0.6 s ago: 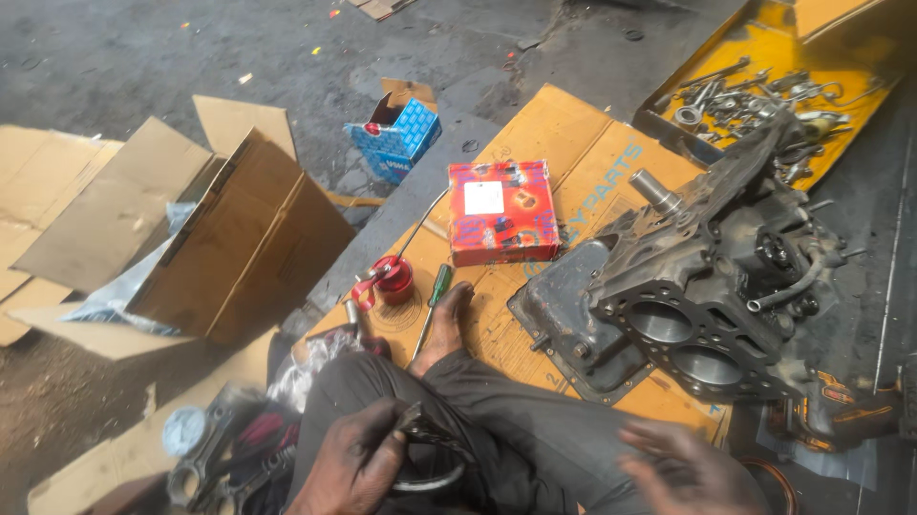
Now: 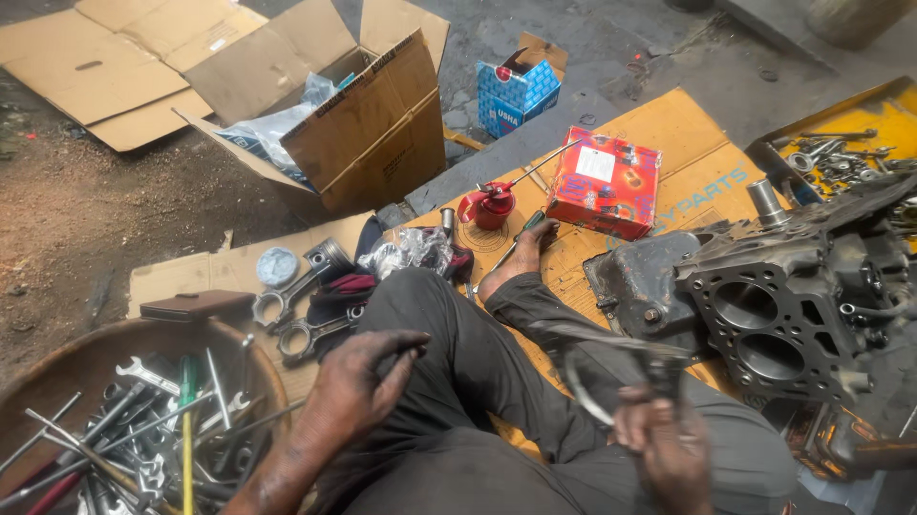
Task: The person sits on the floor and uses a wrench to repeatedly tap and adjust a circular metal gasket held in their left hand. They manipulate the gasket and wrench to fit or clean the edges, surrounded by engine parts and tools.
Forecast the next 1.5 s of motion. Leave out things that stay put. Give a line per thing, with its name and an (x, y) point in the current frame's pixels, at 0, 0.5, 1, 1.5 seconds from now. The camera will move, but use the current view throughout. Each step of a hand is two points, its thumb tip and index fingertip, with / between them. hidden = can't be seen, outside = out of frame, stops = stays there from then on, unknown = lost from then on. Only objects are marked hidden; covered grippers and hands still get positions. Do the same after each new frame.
dark metal gasket housing with circular opening: (625, 372) (674, 376) (743, 382) (675, 432)
left hand: (410, 356)/(419, 334) (201, 411)/(212, 387) (197, 433)/(209, 410) (3, 471)/(43, 424)

